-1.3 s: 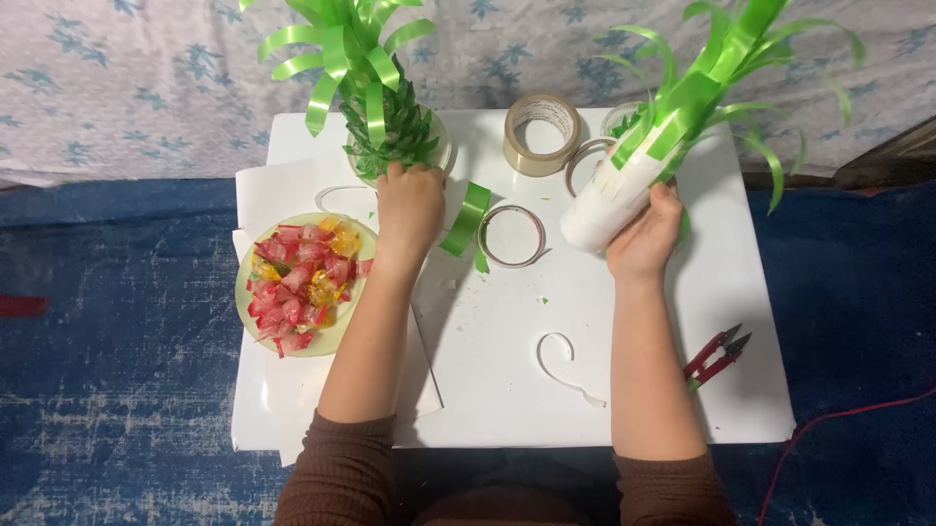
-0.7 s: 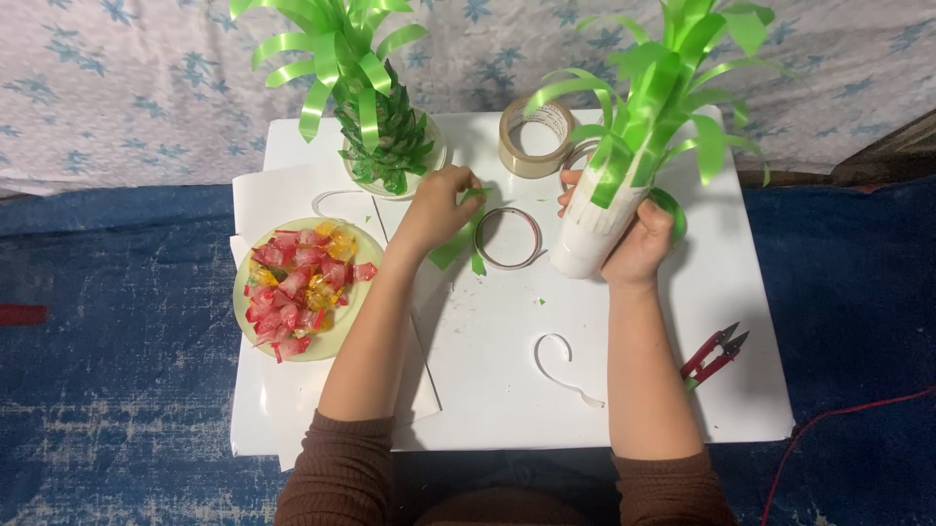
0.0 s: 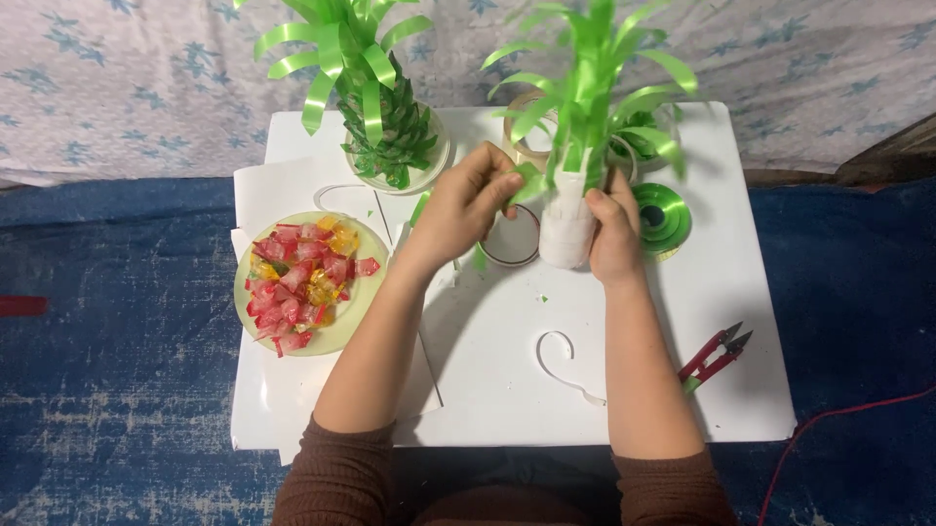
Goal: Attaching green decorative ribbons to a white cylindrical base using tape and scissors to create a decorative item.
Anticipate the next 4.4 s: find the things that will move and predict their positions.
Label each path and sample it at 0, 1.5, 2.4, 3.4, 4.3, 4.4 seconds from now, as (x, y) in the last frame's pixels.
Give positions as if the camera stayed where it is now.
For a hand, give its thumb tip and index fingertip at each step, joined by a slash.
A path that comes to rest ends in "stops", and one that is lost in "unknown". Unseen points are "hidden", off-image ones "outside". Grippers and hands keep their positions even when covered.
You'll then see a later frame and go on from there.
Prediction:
white cylinder with green ribbon leaves: (578, 153) (556, 165) (579, 170) (599, 181) (617, 196) (617, 195)
wide green ribbon strip: (526, 184) (552, 203) (566, 204) (570, 218) stops
left hand: (517, 180)/(516, 184) (547, 201)/(521, 198) (553, 211)/(532, 206) (554, 217)/(543, 210) (559, 215)/(552, 197) (567, 217)/(559, 198)
right hand: (589, 191)/(583, 153) (558, 196)/(556, 169) (605, 199)/(556, 173) (641, 202)/(556, 185) (658, 218)/(546, 197) (659, 220)/(545, 196)

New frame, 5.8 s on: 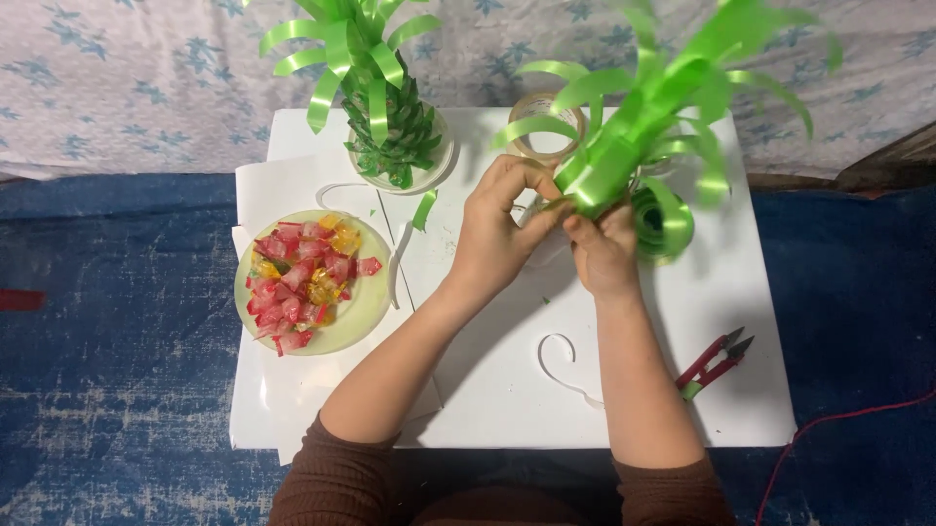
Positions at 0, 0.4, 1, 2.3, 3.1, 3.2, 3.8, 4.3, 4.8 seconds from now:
white cylinder with green ribbon leaves: (610, 161) (621, 163) (616, 164) (599, 160) (624, 185) (625, 193) (639, 200) (629, 180) (597, 155)
wide green ribbon strip: (573, 199) (588, 203) (582, 203) (576, 191) (602, 218) hidden hidden hidden hidden
left hand: (569, 204)/(553, 193) (572, 210)/(558, 204) (565, 207)/(553, 203) (547, 188)/(533, 191) (590, 235)/(552, 188) (597, 248)/(552, 183) (631, 263)/(589, 169) (590, 229)/(590, 168) (582, 226)/(553, 162)
right hand: (567, 218)/(589, 160) (588, 226)/(587, 152) (585, 221)/(588, 156) (547, 223)/(580, 165) (595, 237)/(587, 165) (593, 236)/(587, 169) (600, 214)/(595, 179) (598, 189)/(588, 179) (601, 185)/(588, 166)

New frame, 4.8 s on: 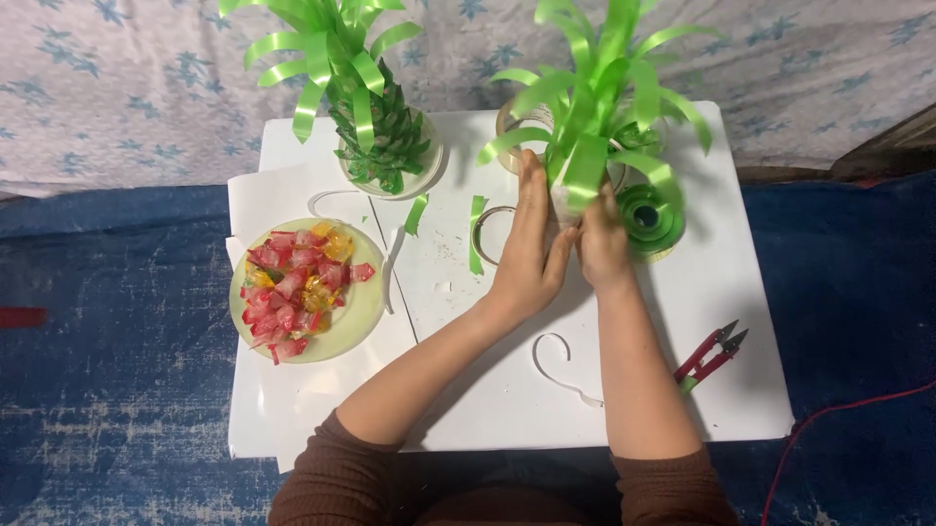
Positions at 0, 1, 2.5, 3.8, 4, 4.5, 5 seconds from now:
white cylinder with green ribbon leaves: (585, 153) (535, 164) (534, 163) (591, 157) (592, 159) (610, 151) (628, 159)
left hand: (573, 224)/(540, 162) (548, 210)/(526, 186) (560, 202)/(533, 174) (563, 210)/(551, 147) (567, 228)/(551, 162) (552, 247)/(564, 157) (557, 256)/(586, 161)
right hand: (590, 183)/(577, 164) (581, 208)/(629, 165) (578, 196)/(598, 169) (566, 199)/(572, 155) (531, 212)/(570, 158) (601, 180)/(581, 160) (665, 181)/(617, 146)

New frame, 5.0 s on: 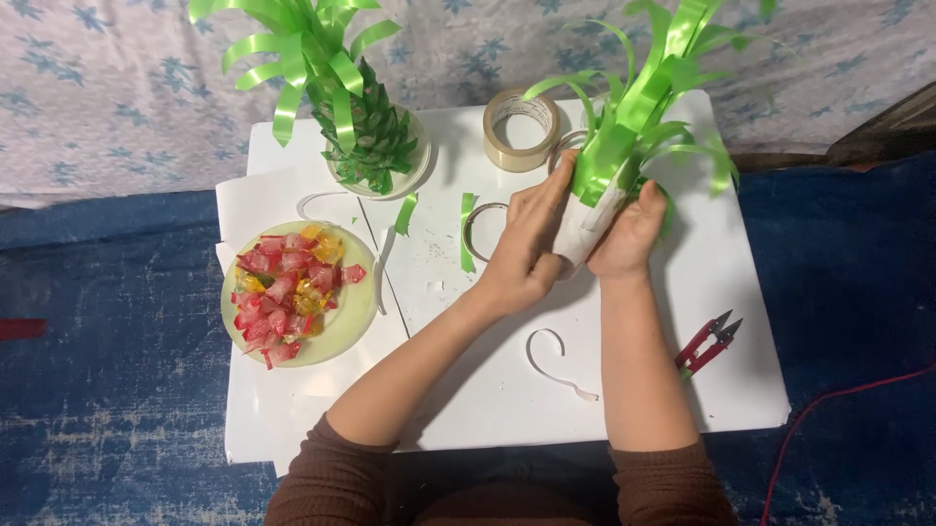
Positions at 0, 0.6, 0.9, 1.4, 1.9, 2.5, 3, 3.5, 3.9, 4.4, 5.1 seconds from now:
white cylinder with green ribbon leaves: (611, 153) (591, 148) (554, 151) (517, 161) (504, 167) (518, 162) (527, 161) (534, 168) (516, 178) (546, 155) (548, 139)
wide green ribbon strip: hidden hidden (554, 176) (518, 187) (505, 198) (519, 191) (525, 194) (531, 198) (517, 204) (541, 183) hidden
left hand: (544, 254)/(568, 157) (533, 219)/(547, 158) (513, 179)/(516, 134) (470, 167)/(522, 159) (460, 176)/(505, 194) (483, 189)/(520, 182) (485, 177)/(532, 165) (486, 172)/(537, 184) (476, 172)/(515, 200) (528, 195)/(521, 143) (537, 191)/(533, 165)
right hand: (650, 175)/(601, 141) (576, 180)/(578, 140) (557, 187)/(558, 135) (498, 209)/(543, 162) (532, 189)/(522, 171) (515, 203)/(550, 168) (557, 184)/(536, 163) (561, 173)/(554, 166) (559, 195)/(545, 163) (564, 180)/(544, 152) (540, 184)/(561, 151)

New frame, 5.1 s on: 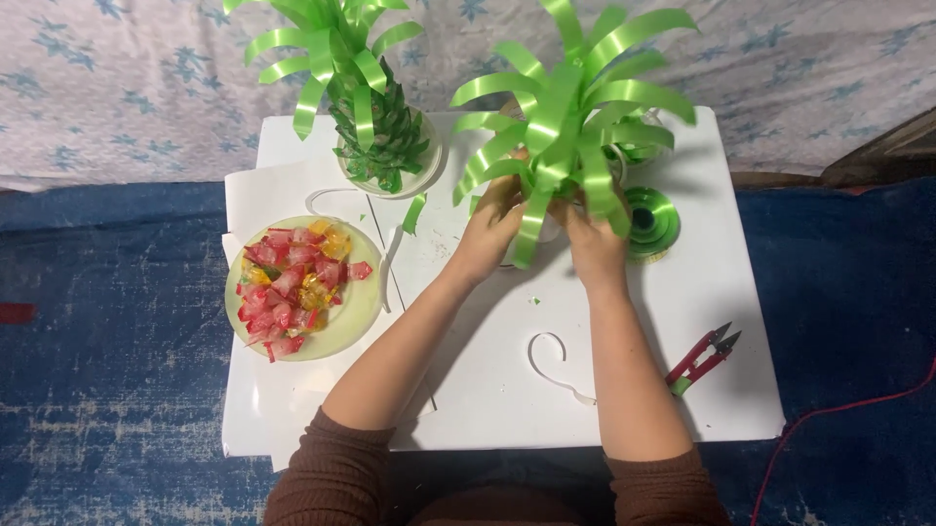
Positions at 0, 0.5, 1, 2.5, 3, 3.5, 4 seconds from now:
white cylinder with green ribbon leaves: (560, 146) (546, 144) (587, 146) (586, 163) (595, 159) stops
small green ribbon piece: (414, 213) (414, 213) (414, 213) (435, 215) (436, 203) (449, 207) (474, 223)
left hand: (548, 197)/(543, 171) (541, 191)/(538, 171) (523, 213)/(526, 138) (418, 232)/(415, 204) (435, 215)/(439, 211) (450, 221)/(449, 223) (453, 226)/(452, 233)
right hand: (551, 190)/(573, 158) (530, 207)/(548, 181) (553, 198)/(585, 164) (544, 186)/(563, 167) (562, 192)/(592, 165) (540, 191)/(576, 180) (537, 206)/(562, 176)

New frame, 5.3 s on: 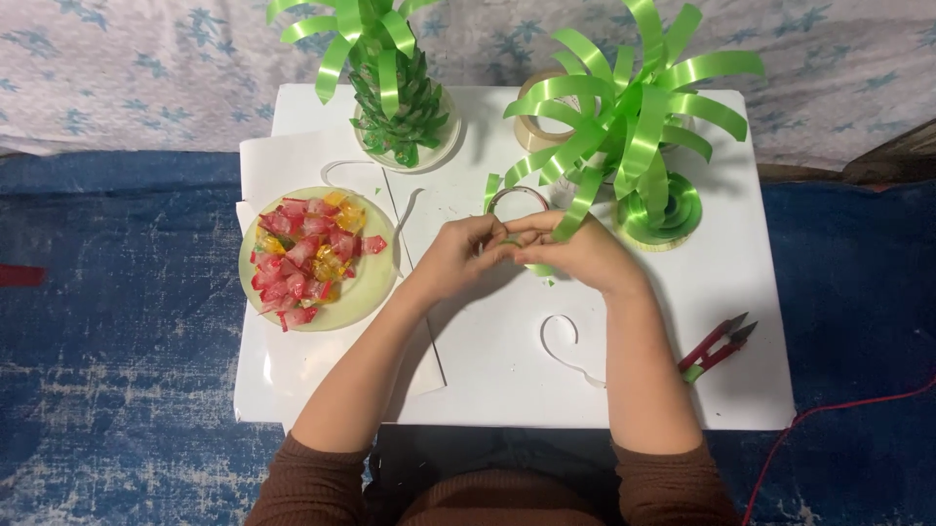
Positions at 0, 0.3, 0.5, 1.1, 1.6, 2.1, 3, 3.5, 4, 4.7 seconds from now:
small green ribbon piece: (524, 251) (532, 224) (533, 224) (536, 225) (528, 243) (521, 252) (541, 251) (541, 260) hidden hidden
curled white tape strip: (556, 351) (556, 351) (580, 369) (550, 321) (525, 281) (525, 281) hidden hidden hidden hidden
red thread snips: (717, 346) (717, 346) (717, 346) (717, 346) (717, 346) (721, 344) (538, 295) (500, 281) (500, 299) (500, 303)
left hand: (513, 251)/(497, 253) (551, 320)/(545, 317) (566, 363)/(576, 353) (569, 312)/(558, 298) (624, 419)/(654, 358) (652, 410)/(659, 361) (518, 305)/(516, 288) (493, 283)/(495, 278) (506, 290)/(501, 291) (507, 294)/(506, 293)
right hand: (510, 263)/(500, 230) (533, 233)/(535, 212) (533, 233)/(543, 223) (539, 238)/(529, 223) (519, 244)/(506, 229) (517, 248)/(503, 232) (531, 244)/(522, 226) (522, 248)/(508, 239) (551, 266)/(543, 268) (589, 203)/(593, 201)

